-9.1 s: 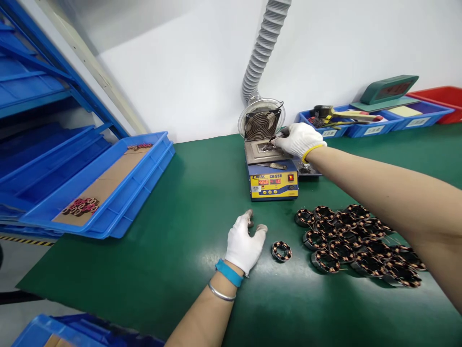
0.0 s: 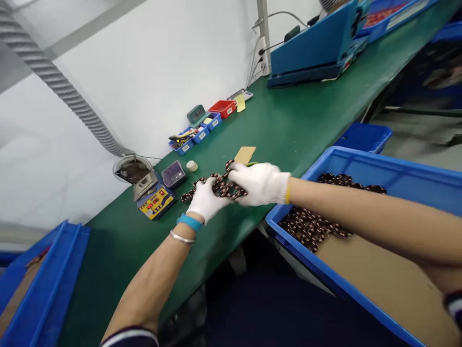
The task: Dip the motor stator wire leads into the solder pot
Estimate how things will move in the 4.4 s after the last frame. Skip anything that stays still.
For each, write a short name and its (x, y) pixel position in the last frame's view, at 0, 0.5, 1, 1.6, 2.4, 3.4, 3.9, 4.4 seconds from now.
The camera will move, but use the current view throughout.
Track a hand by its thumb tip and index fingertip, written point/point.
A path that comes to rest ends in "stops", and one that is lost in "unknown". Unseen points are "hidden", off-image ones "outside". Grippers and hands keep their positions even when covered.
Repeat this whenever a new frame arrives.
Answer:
bunch of copper-wound stators: (227, 188) outside (453, 292) (416, 280) (430, 286) (386, 256) (387, 259) (366, 254)
left hand: (230, 199)/(217, 179) (426, 270)/(407, 219) (386, 306)/(381, 264) (352, 287)/(353, 246) (342, 266)/(348, 245) (307, 238)/(298, 225) (309, 237)/(301, 227) (310, 240)/(301, 229)
right hand: (233, 199)/(230, 179) (454, 286)/(461, 250) (435, 326)/(401, 264) (397, 308)/(365, 254) (416, 315)/(381, 250) (437, 296)/(436, 296) (409, 298)/(390, 279) (395, 313)/(385, 307)

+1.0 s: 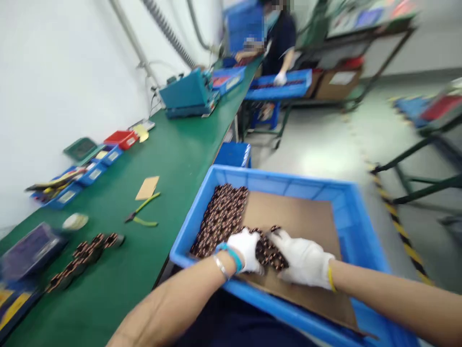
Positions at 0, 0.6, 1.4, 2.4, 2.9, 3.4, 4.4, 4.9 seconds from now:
bunch of copper-wound stators: (269, 251) (257, 252) (261, 253) (247, 241) (247, 244) (237, 247) (234, 250) (234, 250)
left hand: (264, 274)/(259, 241) (246, 273)/(245, 236) (241, 258)/(241, 238) (211, 250)/(204, 242) (211, 249)/(205, 242) stops
right hand: (284, 269)/(267, 235) (270, 270)/(252, 239) (276, 269)/(256, 231) (282, 247)/(283, 247) (273, 257)/(267, 248) (270, 274)/(268, 273) (255, 221)/(257, 219) (279, 269)/(267, 236)

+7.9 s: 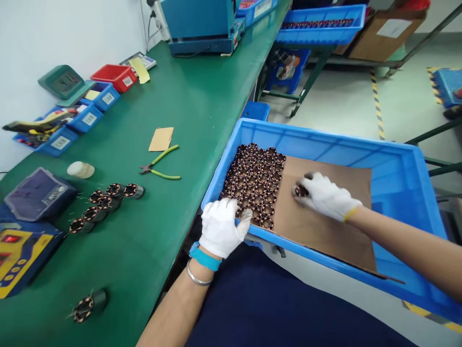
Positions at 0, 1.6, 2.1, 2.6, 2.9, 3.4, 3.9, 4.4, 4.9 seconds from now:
bunch of copper-wound stators: (103, 203) (103, 203) (103, 203) (103, 203) (107, 207) (117, 219) (119, 241) (140, 229) (329, 194)
copper-wound motor stator: (89, 307) (89, 307) (85, 314) (106, 250) (93, 236) hidden hidden hidden hidden
copper-wound motor stator: (300, 191) (290, 158) stops
right hand: (294, 194)/(295, 188) (294, 157)/(290, 151) (298, 159)/(298, 153) (182, 208)/(174, 185) (135, 219)/(113, 180) (133, 226)/(116, 199) (134, 238)/(125, 221) (148, 228)/(137, 208) (322, 198)/(314, 185)

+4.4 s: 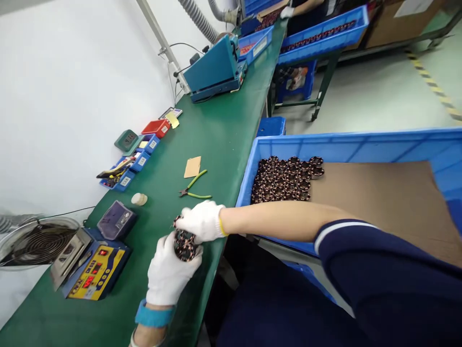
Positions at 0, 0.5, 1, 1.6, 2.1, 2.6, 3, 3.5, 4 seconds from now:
bunch of copper-wound stators: (186, 243) (371, 198) (332, 186) (325, 177) (319, 182) (313, 186) stops
left hand: (194, 244)/(180, 232) (375, 224)/(349, 194) (329, 202)/(310, 169) (332, 194)/(301, 162) (316, 206)/(293, 184) (316, 198)/(289, 181) (315, 198)/(290, 181) (315, 199)/(294, 184) (316, 201)/(299, 189)
right hand: (191, 242)/(181, 226) (367, 204)/(354, 190) (340, 189)/(338, 179) (332, 182)/(332, 173) (331, 184)/(331, 170) (343, 228)/(335, 211) (350, 235)/(347, 207) unknown

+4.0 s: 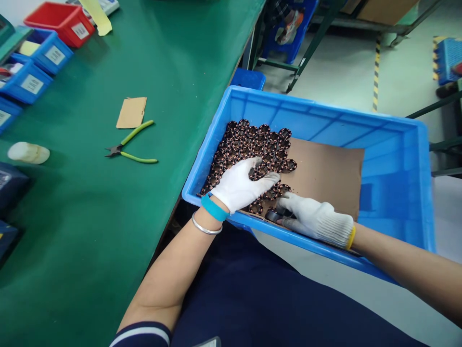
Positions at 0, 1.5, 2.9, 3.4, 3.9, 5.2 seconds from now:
left hand: (278, 177)/(264, 161) (276, 177)/(266, 163) (182, 211)/(191, 199) outside outside outside
right hand: (282, 218)/(279, 215) (282, 203)/(284, 193) unknown

